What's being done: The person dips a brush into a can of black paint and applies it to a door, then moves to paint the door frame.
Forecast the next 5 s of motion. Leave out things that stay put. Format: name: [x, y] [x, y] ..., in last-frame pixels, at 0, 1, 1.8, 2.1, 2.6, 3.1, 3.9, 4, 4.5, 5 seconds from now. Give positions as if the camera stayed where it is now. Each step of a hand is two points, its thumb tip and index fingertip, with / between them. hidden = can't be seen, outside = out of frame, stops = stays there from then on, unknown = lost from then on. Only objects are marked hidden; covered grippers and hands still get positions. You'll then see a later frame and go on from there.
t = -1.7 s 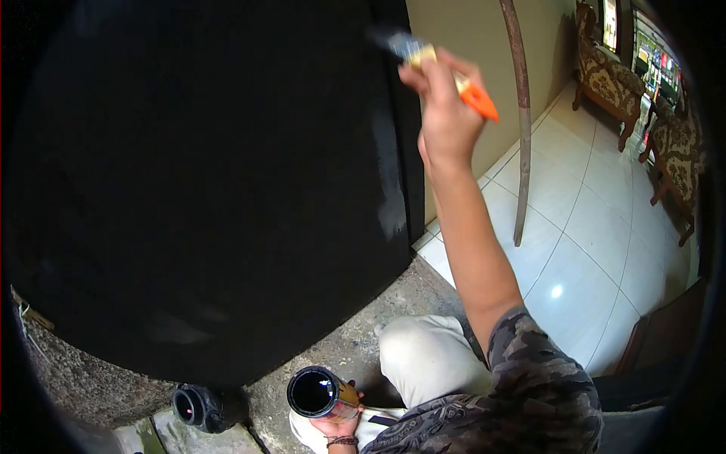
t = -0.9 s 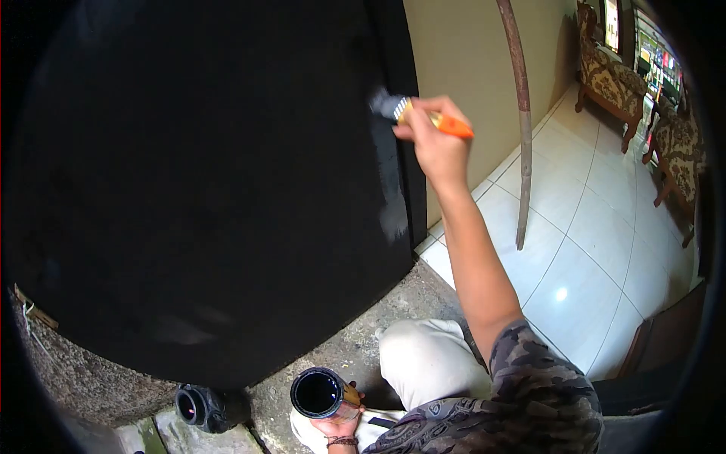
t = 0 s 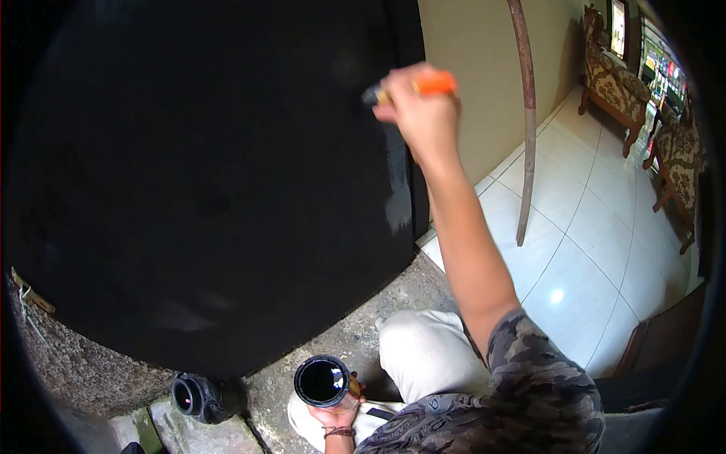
paintbrush with orange-tipped handle: [399, 93] [389, 72] [403, 162] [388, 172] [393, 204] [329, 106] [385, 222] [378, 159] [390, 181] [403, 204]
right hand: [392, 74]/[393, 86] [389, 70]/[397, 67] [400, 161]/[406, 156] [380, 164]/[384, 159] [388, 205]/[391, 202] [337, 134]/[327, 133] [393, 227]/[392, 226] [389, 169]/[380, 169] [397, 188]/[395, 189] [411, 209]/[405, 209]

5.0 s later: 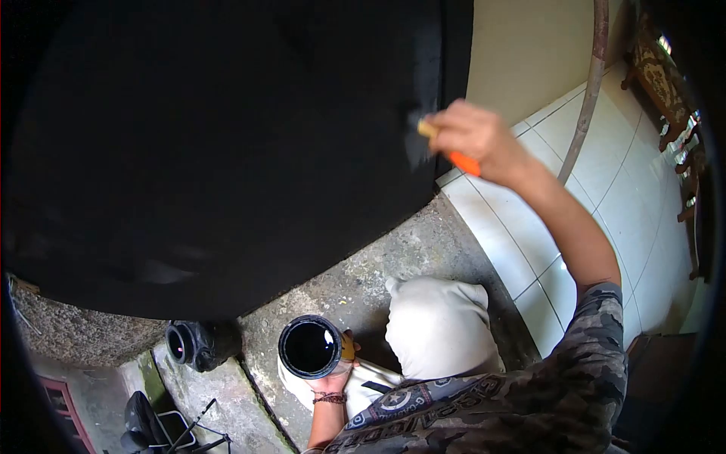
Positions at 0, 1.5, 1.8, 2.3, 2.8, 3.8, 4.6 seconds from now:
paintbrush with orange-tipped handle: [437, 136] [316, 211] [342, 219] [364, 218] [412, 237] [403, 109] [349, 277]
red and yellow can of black paint: [314, 347] [311, 352] [310, 353] [310, 355] [308, 349] [299, 350] [199, 391]
left hand: [296, 347]/[328, 329] [292, 355]/[319, 334] [291, 357]/[319, 334] [295, 353]/[323, 332] [293, 348]/[317, 321] [285, 352]/[306, 325] [198, 404]/[197, 365]
right hand: [448, 146]/[440, 145] [336, 216]/[323, 219] [357, 233]/[347, 231] [379, 228]/[377, 226] [411, 243]/[411, 239] [373, 144]/[352, 146] [350, 280]/[346, 274]

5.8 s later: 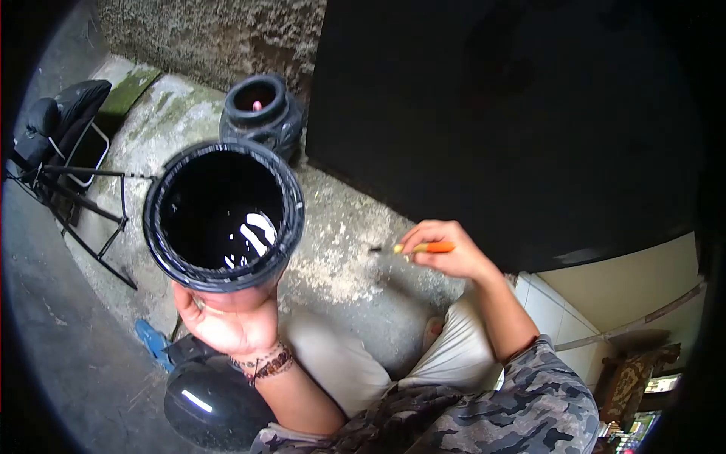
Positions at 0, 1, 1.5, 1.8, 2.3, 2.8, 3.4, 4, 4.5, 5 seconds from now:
paintbrush with orange-tipped handle: [408, 247] [409, 263] [451, 180] [490, 250] [273, 266] [292, 257] [284, 212] [268, 210] [269, 187] [271, 184]
red and yellow can of black paint: [225, 220] [230, 244] [254, 247] [243, 253] [247, 258] [259, 251] [255, 225] [248, 230] [255, 224] [256, 225]
left hand: [171, 284]/[195, 226] [184, 292]/[230, 219] [183, 284]/[192, 240] [170, 303]/[186, 216] [170, 298]/[181, 234] [178, 293]/[200, 208] [185, 267]/[203, 207] [182, 265]/[211, 200] [186, 259]/[207, 210] [186, 260]/[216, 213]
right hand: [417, 258]/[407, 252] [408, 276]/[398, 268] [450, 189]/[457, 171] [559, 331]/[574, 228] [250, 303]/[262, 253] [276, 284]/[285, 253] [289, 224]/[264, 211] [280, 232]/[257, 205] [273, 206]/[259, 177] [278, 212]/[258, 188]

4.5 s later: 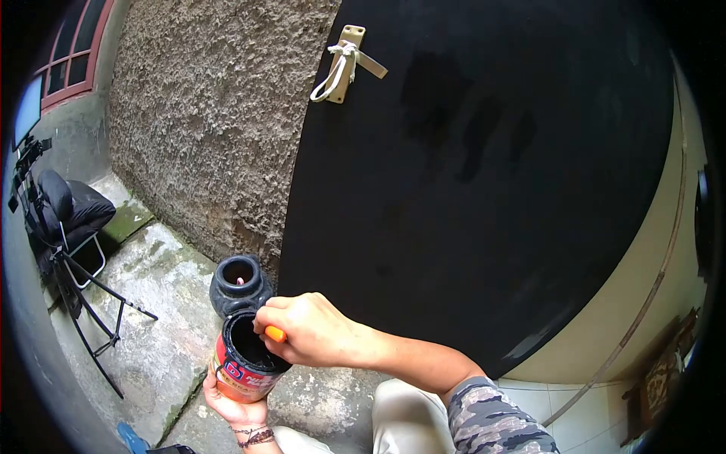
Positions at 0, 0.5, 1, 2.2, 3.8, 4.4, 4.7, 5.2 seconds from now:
paintbrush with orange-tipped handle: [268, 330] [269, 329] [286, 342] [301, 344] [439, 287] [503, 232] [557, 234] [619, 157]
red and yellow can of black paint: [250, 358] [250, 358] [250, 356] [243, 361] [231, 360] [200, 353] outside hidden
left hand: [205, 370]/[217, 345] [205, 371]/[222, 349] [204, 373]/[221, 349] [205, 384]/[218, 355] [200, 384]/[211, 359] [147, 352]/[201, 303] unknown
right hand: [269, 338]/[264, 326] [271, 340]/[265, 330] [290, 358]/[280, 350] [306, 360]/[299, 349] [452, 275]/[443, 279] [506, 226]/[499, 230] [559, 226]/[549, 228] [616, 146]/[607, 154]

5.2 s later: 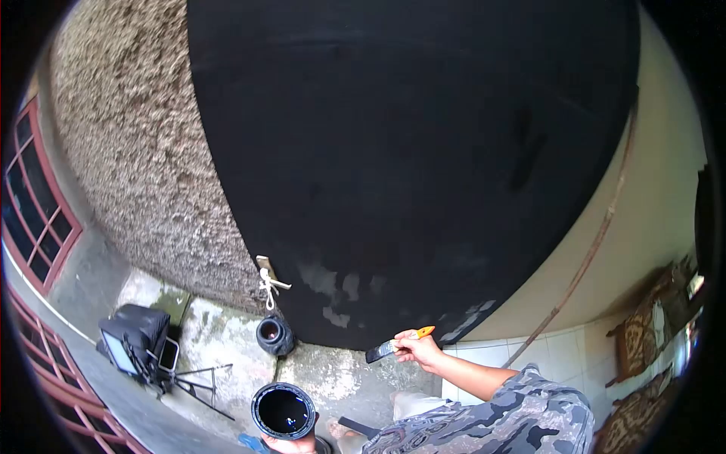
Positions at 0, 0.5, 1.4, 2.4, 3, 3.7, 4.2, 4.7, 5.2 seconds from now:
paintbrush with orange-tipped handle: [398, 344] [435, 353] [453, 342] [474, 347] [495, 332] [443, 392] [362, 390] [348, 396] [336, 392]
red and yellow can of black paint: [284, 413] [258, 363] [283, 310] [252, 281] [309, 322] [288, 302] [214, 289] [198, 290] [193, 294]
left hand: [257, 423]/[273, 396] [265, 325]/[297, 312] [318, 260]/[348, 247] [262, 258]/[295, 255] [292, 291]/[322, 277] [256, 245]/[285, 244] [210, 274]/[235, 280] [211, 281]/[235, 276] [182, 292]/[206, 297]
right hand: [396, 340]/[395, 337] [437, 347]/[436, 346] [459, 337]/[456, 340] [480, 348]/[482, 345] [500, 334]/[500, 332] [447, 394]/[447, 393] [374, 393]/[365, 394] [358, 399]/[354, 399] [339, 393]/[345, 393]

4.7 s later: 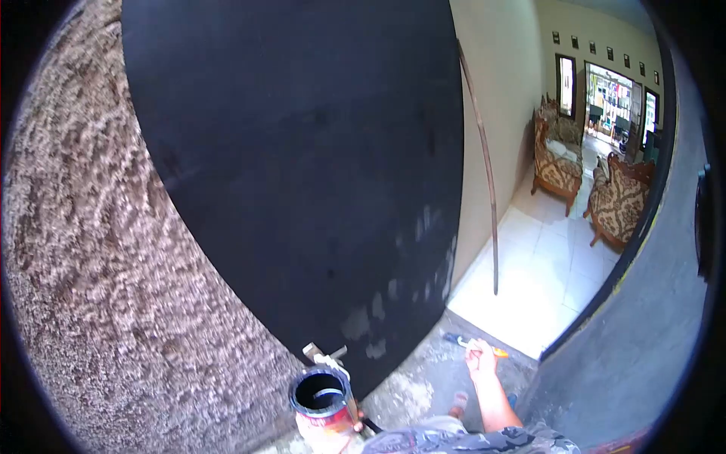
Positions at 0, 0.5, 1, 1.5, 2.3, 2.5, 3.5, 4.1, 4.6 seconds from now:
paintbrush with orange-tipped handle: [472, 345] [462, 356] [440, 365] [407, 271] [400, 301] [398, 281] [392, 312] [393, 300] [383, 268]
red and yellow can of black paint: [323, 403] [317, 415] [300, 427] [310, 425] [309, 430] [306, 431] [300, 429] stops
left hand: [330, 379]/[335, 359] [310, 423]/[326, 407] [284, 434]/[314, 417] [296, 428]/[326, 411] [293, 434]/[324, 418] [292, 437]/[320, 419] [284, 434]/[312, 417] [283, 434]/[313, 416] [277, 434]/[310, 415]
right hand: [479, 338]/[477, 341] [465, 353]/[466, 350] [442, 363]/[443, 359] [411, 274]/[413, 268] [400, 294]/[402, 292] [397, 277]/[399, 275] [391, 305]/[394, 303] [390, 292]/[394, 290] [384, 264]/[387, 262]

